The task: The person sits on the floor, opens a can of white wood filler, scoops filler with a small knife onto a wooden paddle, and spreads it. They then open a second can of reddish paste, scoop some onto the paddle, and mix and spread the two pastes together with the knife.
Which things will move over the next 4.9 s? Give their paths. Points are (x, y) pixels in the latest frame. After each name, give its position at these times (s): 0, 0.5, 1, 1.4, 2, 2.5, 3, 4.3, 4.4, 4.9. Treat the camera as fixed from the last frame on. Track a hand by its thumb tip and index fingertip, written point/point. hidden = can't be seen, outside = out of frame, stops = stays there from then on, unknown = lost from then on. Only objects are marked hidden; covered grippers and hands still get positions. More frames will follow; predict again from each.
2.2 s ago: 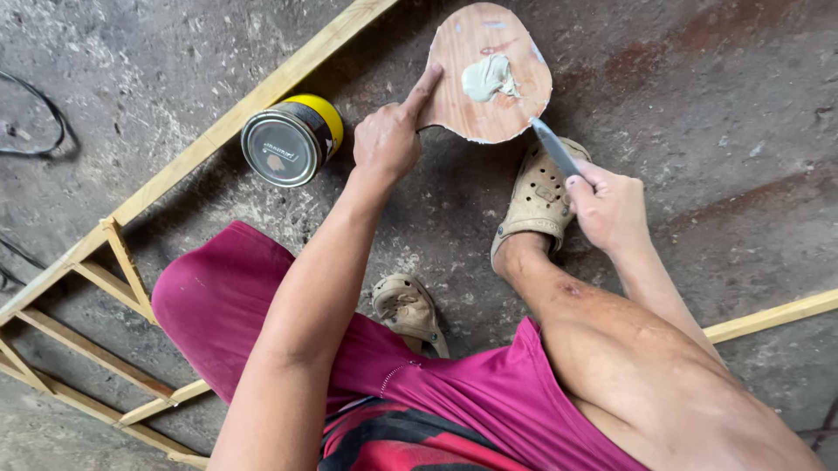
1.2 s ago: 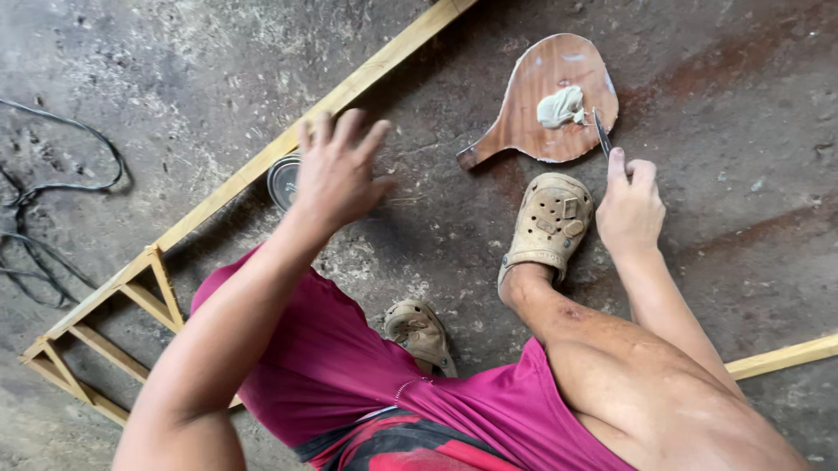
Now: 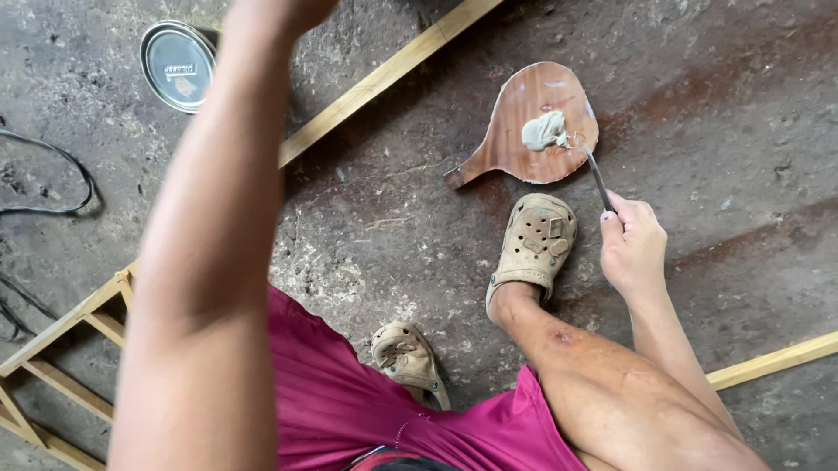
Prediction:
blue can of reddish paste: hidden hidden (388, 22) (412, 139) (406, 144) (406, 138) (406, 138) (444, 151) (443, 153) (434, 149)
round metal can lid: hidden hidden (384, 14) (404, 135) (399, 140) (423, 174) (392, 261) stops
small metal knife: (598, 179) (581, 181) (576, 176) (559, 174) (578, 169) (593, 158) (599, 162) (476, 189) (487, 176) (468, 194)
right hand: (610, 214)/(609, 192) (596, 218)/(593, 196) (592, 209)/(589, 189) (578, 212)/(574, 189) (596, 197)/(590, 184) (608, 188)/(607, 171) (613, 197)/(610, 176) (506, 199)/(502, 188) (505, 200)/(497, 179) (473, 196)/(472, 178)

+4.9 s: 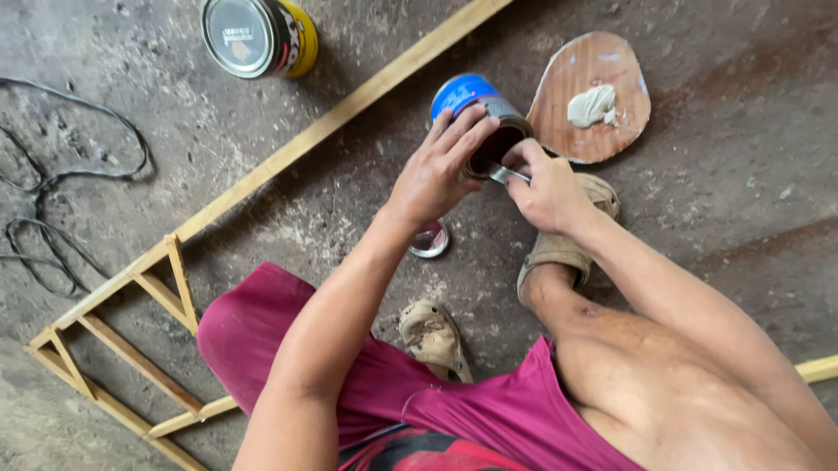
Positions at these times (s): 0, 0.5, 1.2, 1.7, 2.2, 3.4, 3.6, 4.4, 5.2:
blue can of reddish paste: (478, 124) (447, 122) (482, 127) (487, 129) (487, 130) (466, 123) stops
small metal knife: (508, 174) (506, 157) (509, 160) (511, 163) hidden (510, 145) (519, 149) (622, 151) (641, 146)
left hand: (479, 191)/(493, 119) (456, 174)/(423, 91) (481, 191)/(492, 119) (479, 191)/(502, 133) (478, 198)/(505, 137) (465, 174)/(440, 92) (467, 177)/(447, 96) (469, 181)/(457, 99) (465, 179)/(451, 95)
right hand: (512, 177)/(513, 158) (517, 178)/(525, 141) (539, 178)/(534, 165) (537, 187)/(531, 173) (527, 183)/(533, 182) (532, 172)/(531, 153) (537, 183)/(532, 158) (633, 179)/(625, 161) (643, 181)/(655, 144)

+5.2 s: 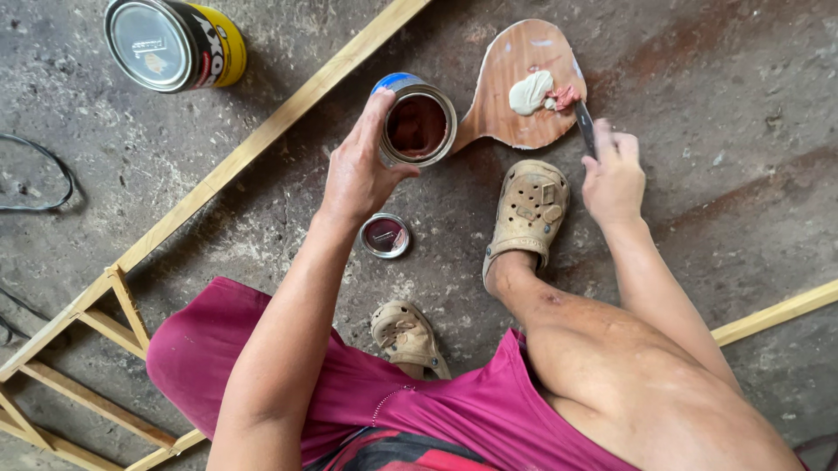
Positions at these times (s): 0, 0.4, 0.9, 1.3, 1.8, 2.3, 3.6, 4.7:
blue can of reddish paste: (414, 119) (415, 119) (431, 120) (433, 119) (438, 125) (432, 121) (400, 116) (387, 118)
small metal knife: (585, 127) (588, 118) (463, 141) (462, 148) (475, 161) (449, 165) (582, 115) (581, 119)
left hand: (416, 176)/(389, 92) (417, 176)/(391, 92) (425, 182)/(434, 111) (428, 186)/(443, 119) (428, 191)/(450, 128) (431, 188)/(433, 113) (405, 167)/(356, 82) (391, 253)/(424, 218)
right hand: (591, 161)/(598, 123) (598, 167)/(599, 128) (496, 168)/(484, 150) (490, 176)/(477, 161) (490, 175)/(493, 176) (467, 168)/(470, 183) (602, 134)/(592, 130) (594, 158)/(592, 128)

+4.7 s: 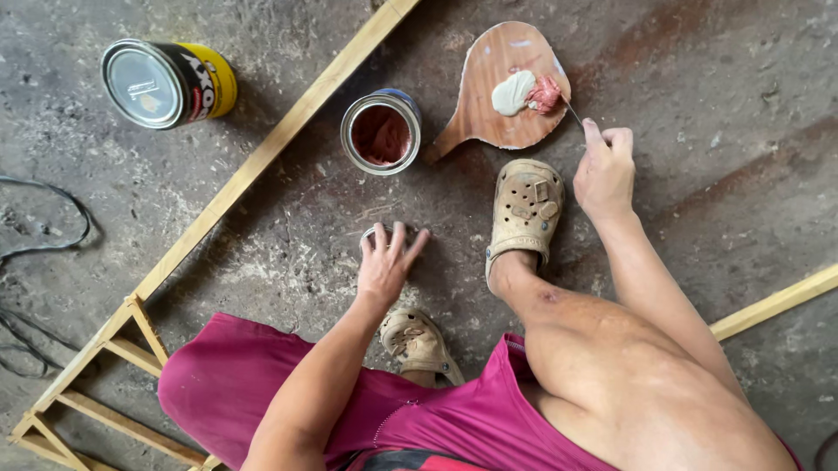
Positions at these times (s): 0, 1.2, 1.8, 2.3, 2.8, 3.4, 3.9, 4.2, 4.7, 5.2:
blue can of reddish paste: (381, 131) (371, 86) outside stops
round metal can lid: (381, 242) (349, 83) outside stops
small metal knife: (575, 114) (569, 119) (566, 115) (525, 117) (556, 72) (513, 112) (527, 90) (531, 100) (562, 73) (515, 127)
left hand: (397, 264)/(426, 226) (387, 120)/(361, 43) (403, 115)/(410, 71) (451, 172)/(466, 134) (457, 167)/(471, 130) (450, 163)/(466, 123) (450, 151)/(470, 119) stops
right hand: (592, 152)/(587, 122) (588, 152)/(584, 132) (582, 150)/(582, 129) (548, 140)/(536, 121) (554, 117)/(543, 96) (536, 124)/(521, 108) (550, 121)/(532, 92) (548, 129)/(535, 111) (559, 119)/(545, 106) (549, 139)/(530, 122)

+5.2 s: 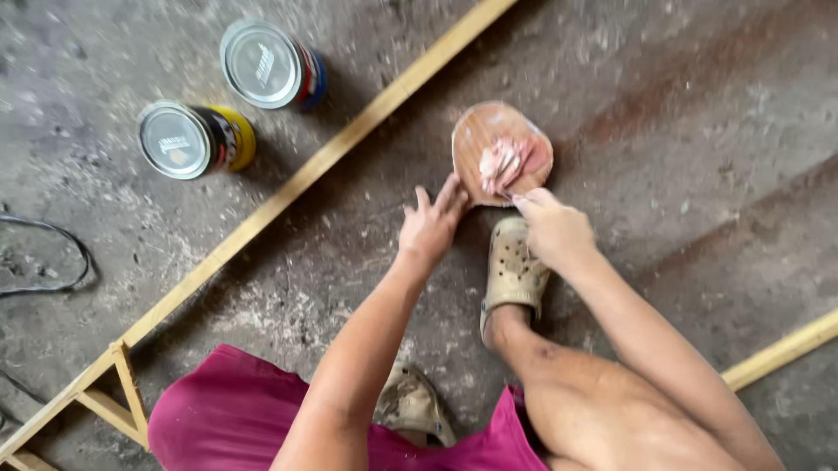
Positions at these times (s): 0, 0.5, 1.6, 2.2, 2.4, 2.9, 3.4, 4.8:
small metal knife: (507, 195) (507, 191) (534, 201) (565, 212) (532, 239) (533, 223) (547, 210) (546, 241)
wooden paddle: (501, 154) (502, 160) (513, 179) (527, 201) (514, 199) (517, 194) (521, 194) (533, 221)
left hand: (447, 217)/(465, 190) (449, 224)/(466, 196) (456, 241)/(474, 212) (466, 258)/(485, 231) (461, 256)/(478, 230) (464, 253)/(481, 225) (463, 254)/(484, 227) (480, 280)/(498, 254)
right hand: (537, 206)/(520, 191) (533, 208)/(520, 193) (550, 223)/(537, 209) (567, 238)/(556, 228) (550, 246)/(536, 235) (551, 239)/(539, 225) (568, 236)/(556, 225) (581, 254)/(564, 242)

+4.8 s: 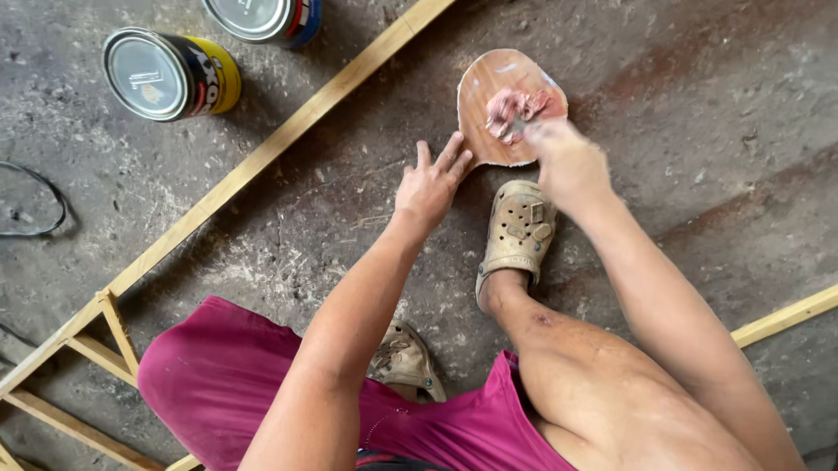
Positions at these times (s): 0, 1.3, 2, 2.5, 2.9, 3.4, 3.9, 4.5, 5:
small metal knife: (521, 126) (496, 105) (489, 110) (528, 68) (514, 109) (530, 87) (505, 135) (567, 128) (519, 121)
wooden paddle: (511, 109) (481, 73) (481, 61) (489, 74) (488, 78) (489, 80) (492, 91) (491, 97) (484, 92)
left hand: (445, 183)/(468, 153) (428, 140)/(445, 112) (425, 141)/(444, 106) (425, 153)/(446, 121) (421, 155)/(444, 119) (422, 162)/(445, 128) (421, 168)/(446, 136) (422, 176)/(447, 143) (416, 170)/(440, 139)
right hand: (562, 141)/(543, 126) (520, 131)/(506, 104) (528, 139)/(509, 107) (534, 121)/(520, 102) (534, 135)/(518, 117) (532, 125)/(519, 109) (543, 151)/(531, 136) (564, 151)/(560, 131) (533, 152)/(529, 129)

